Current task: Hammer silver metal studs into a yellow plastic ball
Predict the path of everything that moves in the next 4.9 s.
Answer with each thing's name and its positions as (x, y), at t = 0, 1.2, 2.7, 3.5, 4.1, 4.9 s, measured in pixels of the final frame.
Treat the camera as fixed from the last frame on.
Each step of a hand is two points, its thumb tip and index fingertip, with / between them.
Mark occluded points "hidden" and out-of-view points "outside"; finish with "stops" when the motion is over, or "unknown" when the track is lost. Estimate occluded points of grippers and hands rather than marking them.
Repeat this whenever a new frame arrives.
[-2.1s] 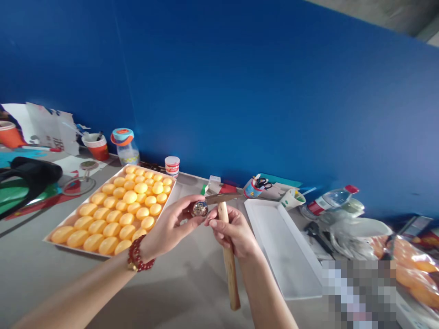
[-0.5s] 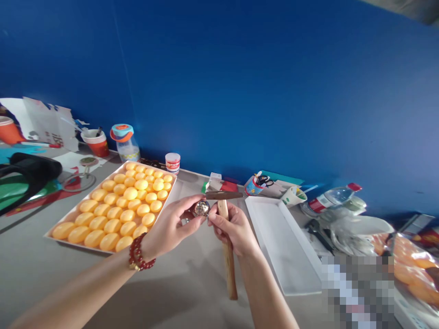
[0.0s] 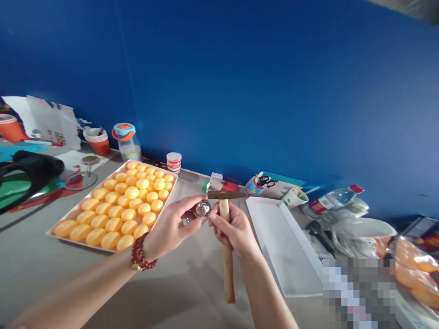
wooden-handled hammer: (226, 240) (226, 235) (231, 222) (241, 216) (237, 227) (231, 241)
right hand: (211, 213)/(213, 214) (212, 216)/(214, 224) (226, 225)/(219, 229) (232, 217)/(224, 222) unknown

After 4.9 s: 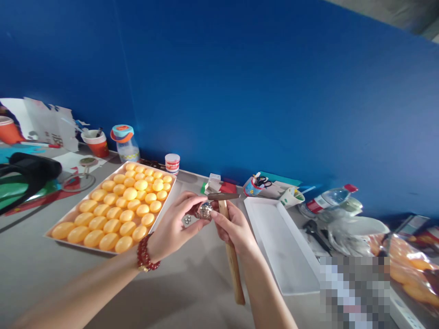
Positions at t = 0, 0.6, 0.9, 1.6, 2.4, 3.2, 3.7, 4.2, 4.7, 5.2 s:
wooden-handled hammer: (229, 240) (227, 244) (227, 243) (219, 237) (221, 238) (230, 229) (231, 239) stops
ball covered in silver studs: (204, 210) (201, 212) (200, 212) (185, 205) (192, 211) (196, 206) (201, 209) (206, 213) stops
left hand: (206, 219)/(210, 200) (208, 224)/(201, 206) (210, 224)/(203, 208) (186, 201)/(190, 207) (187, 195)/(194, 216) (192, 200)/(202, 192) (197, 201)/(206, 197) (206, 219)/(212, 202) stops
right hand: (213, 210)/(212, 208) (212, 208)/(211, 211) (212, 208)/(211, 210) (197, 218)/(193, 218) (199, 215)/(197, 215) (215, 205)/(217, 210) (217, 213)/(217, 213) (220, 218)/(217, 220) (218, 219)/(217, 222) (215, 219)/(215, 222)

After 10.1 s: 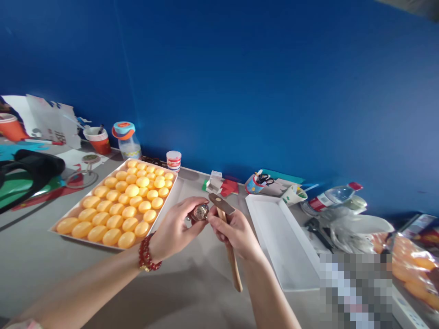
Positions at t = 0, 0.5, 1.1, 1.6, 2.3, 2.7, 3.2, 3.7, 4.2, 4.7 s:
wooden-handled hammer: (227, 235) (227, 234) (230, 232) (226, 219) (239, 224) (249, 241) (227, 236) (220, 243) stops
ball covered in silver studs: (201, 212) (200, 212) (201, 212) (199, 206) (198, 203) (199, 204) (191, 210) (187, 215) stops
left hand: (203, 218)/(208, 203) (202, 218)/(207, 204) (205, 217)/(208, 202) (205, 213)/(207, 199) (206, 210)/(207, 196) (205, 212)/(207, 195) (196, 215)/(198, 203) (193, 221)/(195, 209) stops
right hand: (210, 217)/(212, 219) (209, 215)/(211, 218) (216, 210)/(215, 212) (216, 217)/(217, 230) (248, 202)/(236, 203) (235, 235)/(237, 228) (223, 238)/(221, 235) (220, 249)/(216, 239) stops

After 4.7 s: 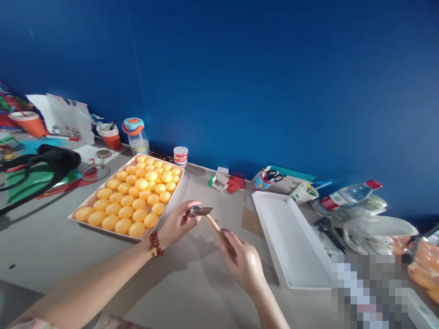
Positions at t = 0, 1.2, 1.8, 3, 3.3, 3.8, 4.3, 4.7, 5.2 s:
left hand: (198, 216)/(200, 204) (198, 220)/(201, 209) (200, 220)/(200, 208) (200, 220)/(202, 207) (202, 221)/(204, 208) (202, 222)/(202, 213) (193, 209)/(202, 209) (199, 215)/(200, 210) (200, 215)/(200, 211)

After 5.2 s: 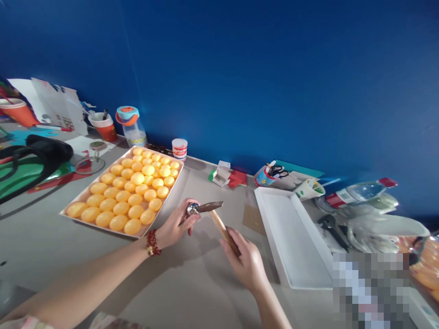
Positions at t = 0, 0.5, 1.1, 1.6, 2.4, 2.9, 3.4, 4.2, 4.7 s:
wooden-handled hammer: (227, 238) (229, 239) (233, 236) (234, 238) (234, 239) (223, 230) (209, 212) (227, 232) (233, 234)
ball covered in silver studs: (192, 209) (193, 210) (196, 213) (197, 215) (190, 209) (182, 208) (179, 209) (196, 219) (198, 224)
left hand: (199, 214)/(199, 209) (200, 216)/(199, 209) (200, 220)/(203, 209) (201, 221)/(204, 207) (195, 212)/(194, 205) (188, 202)/(187, 208) (176, 195)/(187, 207) (194, 221)/(203, 210) (203, 235)/(206, 221)
right hand: (225, 242)/(223, 234) (226, 243)/(224, 233) (228, 239)/(228, 237) (229, 234)/(226, 230) (228, 233)/(226, 237) (210, 225)/(215, 225) (199, 210)/(199, 208) (213, 223)/(217, 223) (221, 221)/(226, 224)

